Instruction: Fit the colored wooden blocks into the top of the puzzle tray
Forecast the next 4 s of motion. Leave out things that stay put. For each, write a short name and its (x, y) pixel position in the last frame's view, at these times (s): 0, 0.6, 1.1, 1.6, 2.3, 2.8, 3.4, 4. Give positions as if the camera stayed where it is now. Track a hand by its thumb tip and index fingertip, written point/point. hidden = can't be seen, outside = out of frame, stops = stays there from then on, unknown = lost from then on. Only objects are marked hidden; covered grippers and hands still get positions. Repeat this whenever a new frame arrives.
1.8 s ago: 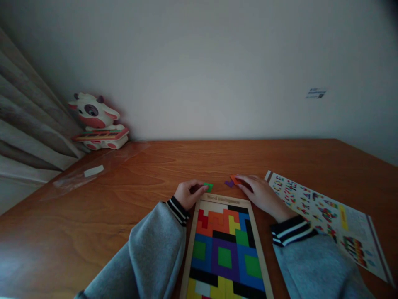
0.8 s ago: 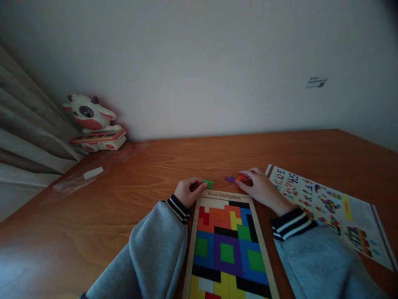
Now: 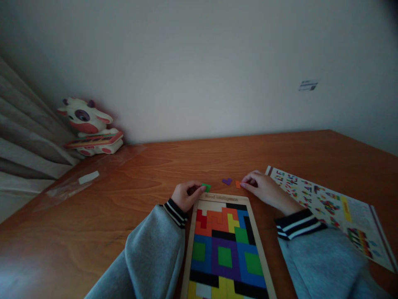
green square block: (206, 188) (207, 188) (202, 183) (203, 184) (208, 189) (207, 190) (208, 194) (215, 202)
orange notched block: (238, 184) (240, 184) (211, 196) (205, 202) (206, 205) stops
left hand: (205, 189)/(204, 189) (206, 189)/(204, 189) (202, 182)/(201, 183) (203, 184)/(202, 185) (207, 190)/(205, 188) (207, 190)/(205, 185) (208, 192)/(205, 189) (214, 199)/(212, 197)
right hand: (242, 183)/(243, 184) (240, 186)/(241, 183) (213, 193)/(210, 190) (207, 203)/(206, 203) (225, 181)/(224, 181) (227, 184)/(227, 180) (228, 183)/(226, 183) (225, 185)/(221, 179)

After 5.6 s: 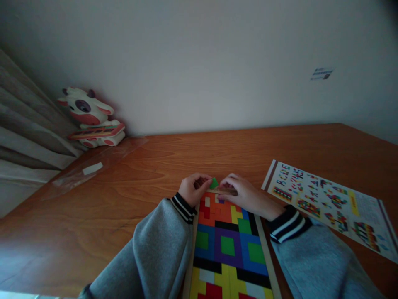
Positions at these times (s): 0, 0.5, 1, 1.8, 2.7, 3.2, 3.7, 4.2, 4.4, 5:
green square block: (214, 183) (211, 179) (211, 179) (208, 178) (208, 178) (207, 177) (205, 177) (216, 198) stops
orange notched block: (210, 197) (210, 197) (208, 197) (208, 197) (208, 197) (209, 196) (213, 184) (230, 174) (230, 175) (210, 177)
left hand: (212, 181)/(211, 180) (209, 177)/(208, 176) (209, 177)/(208, 177) (207, 175)/(207, 175) (207, 175)/(207, 175) (206, 174)/(206, 174) (203, 173)/(203, 174) (216, 197)/(215, 190) (218, 198)/(214, 184) (210, 179)/(208, 181)
right hand: (219, 196)/(220, 189) (210, 194)/(216, 187) (210, 195)/(212, 189) (207, 201)/(206, 196) (208, 200)/(207, 198) (209, 200)/(208, 199) (217, 183)/(213, 184) (232, 169)/(230, 172) (230, 171)/(228, 173) (217, 181)/(217, 178)

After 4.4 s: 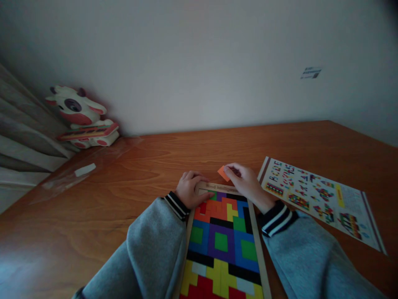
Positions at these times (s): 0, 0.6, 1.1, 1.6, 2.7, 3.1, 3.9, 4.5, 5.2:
orange notched block: (224, 173) (204, 175) (199, 171) (198, 178) hidden hidden hidden hidden hidden
red zigzag block: (203, 208) (203, 208) (201, 203) (206, 187) (202, 198) (202, 197) (220, 172) (234, 172) (234, 175)
left hand: (213, 195)/(209, 182) (204, 177)/(203, 179) (200, 172)/(198, 174) (199, 181)/(200, 174) (199, 188)/(204, 186) (199, 188)/(203, 185) (204, 205)/(206, 193) (203, 194)/(205, 191) (203, 199)/(198, 201)
right hand: (224, 168)/(223, 171) (211, 179)/(211, 176) (198, 210)/(201, 199) (205, 194)/(205, 188) (204, 198)/(203, 192) (205, 195)/(201, 188) (221, 169)/(221, 166) (230, 173)/(229, 172) (204, 219)/(206, 201)

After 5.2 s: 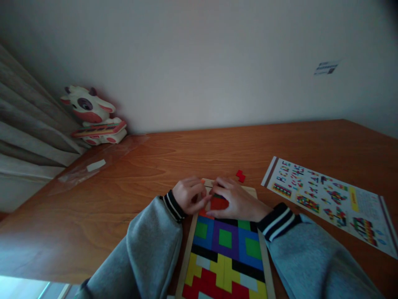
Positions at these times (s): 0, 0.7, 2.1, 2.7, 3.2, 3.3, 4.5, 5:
orange notched block: hidden hidden (199, 182) (196, 178) (193, 175) stops
orange notched block: (205, 213) (212, 210) (222, 191) hidden hidden hidden (228, 179) (228, 179)
left hand: (208, 197)/(203, 198) (211, 209)/(207, 204) (199, 178)/(199, 175) (210, 194)/(215, 186) (213, 193)/(214, 187) (211, 188)/(211, 185) (212, 189)/(211, 187) (214, 192)/(212, 190)
right hand: (209, 216)/(211, 199) (213, 204)/(211, 199) (227, 191)/(224, 190) (219, 200)/(218, 188) (218, 188)/(218, 191) (218, 197)/(218, 187) (226, 190)/(227, 186) (227, 193)/(224, 192)

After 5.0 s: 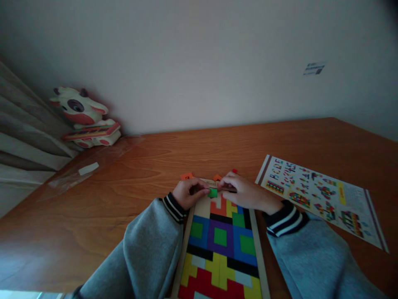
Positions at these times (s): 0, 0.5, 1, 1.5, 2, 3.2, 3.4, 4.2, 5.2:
green square block: (213, 193) (213, 193) (213, 194) (215, 196) (220, 198) (196, 176) (203, 176) stops
purple block: hidden hidden (211, 189) (211, 190) (213, 195) (193, 181) (191, 179) stops
orange notched block: (224, 202) (225, 200) (244, 201) (256, 212) hidden (255, 200) (252, 189) hidden hidden
orange notched block: (218, 210) (218, 210) (218, 210) (218, 210) (218, 210) (218, 210) (218, 210) (208, 198) (199, 183)
black bar block: hidden (231, 192) (226, 182) (218, 183) (218, 190) (190, 172) stops
blue L-shaped block: (240, 210) (240, 210) (240, 210) (240, 210) (240, 210) (240, 210) (240, 210) (234, 197) hidden
left hand: (209, 192)/(207, 190) (209, 192)/(207, 190) (208, 193)/(210, 187) (210, 196)/(209, 191) (214, 198)/(210, 192) (193, 176)/(193, 172) (198, 180)/(198, 174) (212, 204)/(216, 196) (208, 196)/(217, 192)
right hand: (222, 193)/(219, 192) (220, 206)/(223, 194) (224, 185)/(223, 184) (222, 172)/(223, 172) (218, 183)/(215, 183) (252, 210)/(252, 194) (244, 184)/(250, 182) (234, 208)/(230, 195) (236, 221)/(234, 198)

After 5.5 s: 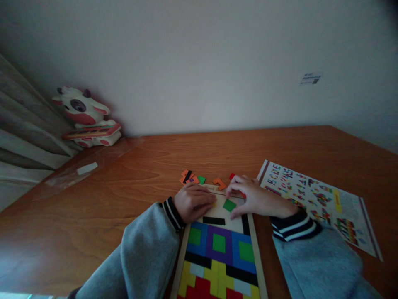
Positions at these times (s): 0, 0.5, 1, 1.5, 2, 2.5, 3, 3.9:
orange notched block: (219, 184) (219, 184) (219, 184) (219, 184) (219, 184) (219, 184) (219, 184) (210, 184)
yellow T-shaped block: (213, 204) (195, 190) (183, 180) (189, 179) (189, 179) (189, 179) (189, 179) hidden
green square block: (229, 205) (224, 201) (233, 174) stops
black bar block: (214, 220) (214, 220) (214, 220) (216, 220) (211, 204) (196, 177) (187, 172) (184, 172)
black bar block: (246, 224) (246, 224) (246, 224) (244, 220) (232, 207) (232, 180) (232, 180) (222, 175)
left hand: (211, 208)/(218, 202) (209, 204)/(216, 198) (190, 177)/(192, 174) (211, 223)/(212, 211) (209, 207)/(213, 202) (195, 181)/(198, 175) (194, 186)/(194, 178) (186, 185)/(192, 182)
right hand: (229, 218)/(227, 199) (227, 205)/(226, 199) (235, 176)/(234, 174) (242, 223)/(243, 201) (233, 208)/(233, 206) (235, 178)/(235, 182) (228, 185)/(227, 180) (219, 190)/(213, 185)

